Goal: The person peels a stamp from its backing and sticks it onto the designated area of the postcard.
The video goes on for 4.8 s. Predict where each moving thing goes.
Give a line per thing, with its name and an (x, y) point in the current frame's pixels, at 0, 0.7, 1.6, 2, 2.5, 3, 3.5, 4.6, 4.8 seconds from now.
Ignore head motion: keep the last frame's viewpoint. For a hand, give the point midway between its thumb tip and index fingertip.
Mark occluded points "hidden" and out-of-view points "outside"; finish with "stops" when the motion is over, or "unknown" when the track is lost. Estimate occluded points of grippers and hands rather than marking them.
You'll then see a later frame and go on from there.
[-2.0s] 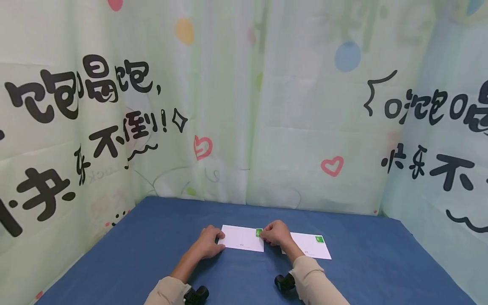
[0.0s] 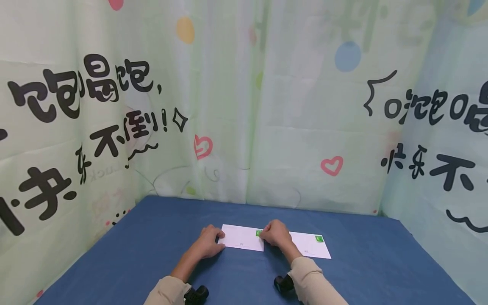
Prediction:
right hand: (270, 235) (269, 230) (260, 227) (256, 229) (255, 232) (256, 233) (255, 234) (256, 238) (256, 239)

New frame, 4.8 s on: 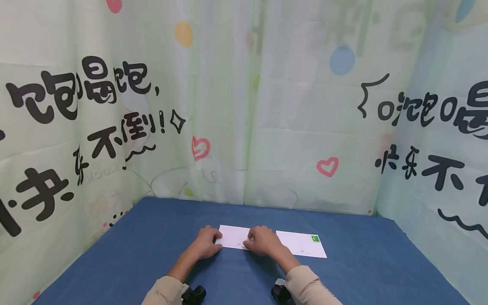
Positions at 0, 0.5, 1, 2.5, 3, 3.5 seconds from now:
left hand: (229, 240) (229, 240) (229, 240) (229, 240) (230, 238) (240, 228)
right hand: (253, 239) (254, 235) (265, 225) (285, 219) (286, 216) (285, 221)

